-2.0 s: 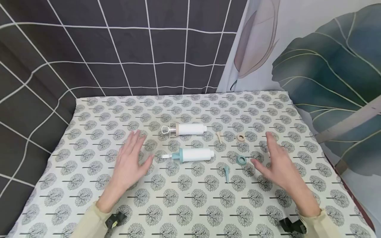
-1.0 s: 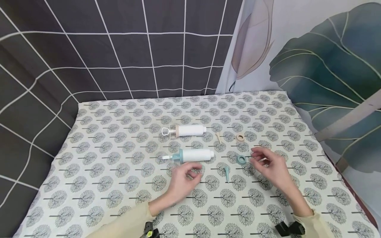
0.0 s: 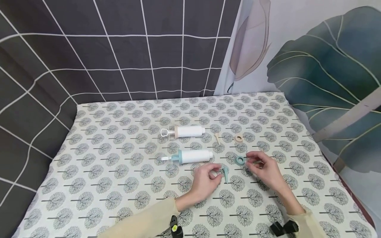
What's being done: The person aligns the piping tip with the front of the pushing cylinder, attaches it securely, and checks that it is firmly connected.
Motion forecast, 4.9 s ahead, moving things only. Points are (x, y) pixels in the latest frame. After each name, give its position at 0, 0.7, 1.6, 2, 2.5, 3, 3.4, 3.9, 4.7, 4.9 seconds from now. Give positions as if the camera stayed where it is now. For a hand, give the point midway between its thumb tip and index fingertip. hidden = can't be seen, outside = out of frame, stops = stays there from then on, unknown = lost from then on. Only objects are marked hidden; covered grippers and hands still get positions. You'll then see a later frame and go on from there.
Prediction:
teal piping tip: (226, 173) (226, 173) (226, 172) (227, 172) (228, 177) (229, 172) (228, 166) (226, 162) (225, 158) (224, 158)
teal coupler ring: (240, 161) (240, 161) (240, 160) (240, 160) (240, 160) (242, 160) (241, 159) (240, 158) (234, 159) (232, 159)
left hand: (225, 172) (229, 171) (230, 172) (230, 173) (229, 175) (230, 170) (226, 163) (223, 160) stops
right hand: (250, 161) (246, 162) (243, 162) (243, 162) (244, 161) (246, 162) (246, 162) (245, 162) (238, 163) (236, 163)

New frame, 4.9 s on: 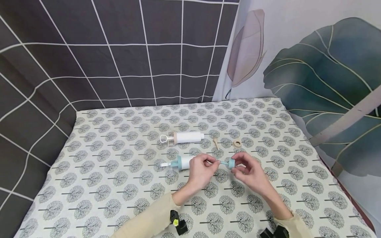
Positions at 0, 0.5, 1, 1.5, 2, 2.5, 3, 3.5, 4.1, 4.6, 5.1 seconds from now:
teal piping tip: (224, 163) (225, 163) (229, 164) stops
teal coupler ring: (232, 163) (229, 163) (226, 163) stops
left hand: (222, 163) (222, 164) (223, 165) (225, 168) (225, 169) (225, 169) (226, 169) (226, 168) (224, 168) (211, 161) (195, 157)
right hand: (236, 168) (232, 167) (230, 167) (229, 168) (229, 169) (228, 168) stops

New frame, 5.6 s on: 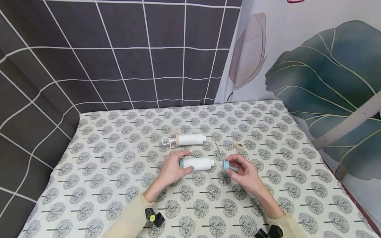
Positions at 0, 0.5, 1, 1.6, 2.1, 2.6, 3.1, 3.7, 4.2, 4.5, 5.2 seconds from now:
teal piping tip: (233, 168) (232, 168) (232, 168) (231, 168) (229, 169) (226, 169) stops
teal coupler ring: (226, 165) (225, 165) (225, 165) (224, 166) (222, 166) (219, 167) (218, 167) stops
left hand: (195, 162) (195, 163) (196, 166) (196, 166) (196, 168) stops
right hand: (229, 168) (229, 168) (228, 168) (228, 168) (226, 168) (223, 169) (222, 170) (220, 170) (219, 170) (219, 170) (219, 166)

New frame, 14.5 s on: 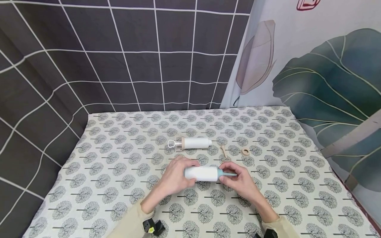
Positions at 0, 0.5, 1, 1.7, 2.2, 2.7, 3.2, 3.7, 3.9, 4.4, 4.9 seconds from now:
white and teal pushing cylinder: (198, 173) (197, 174) (194, 174) (185, 173) (180, 171) stops
teal piping tip: (228, 174) (227, 174) (223, 175) (215, 171) (208, 170) stops
teal coupler ring: (220, 173) (219, 174) (216, 174) (207, 172) (201, 171) stops
left hand: (199, 176) (198, 176) (196, 177) (189, 174) (183, 173) (183, 173) (184, 172) (190, 154) (198, 152) (215, 149) (221, 147)
right hand: (222, 175) (221, 175) (217, 176) (225, 170) (227, 170) (229, 169) (231, 169) (234, 166) (237, 163) (247, 159) (252, 157)

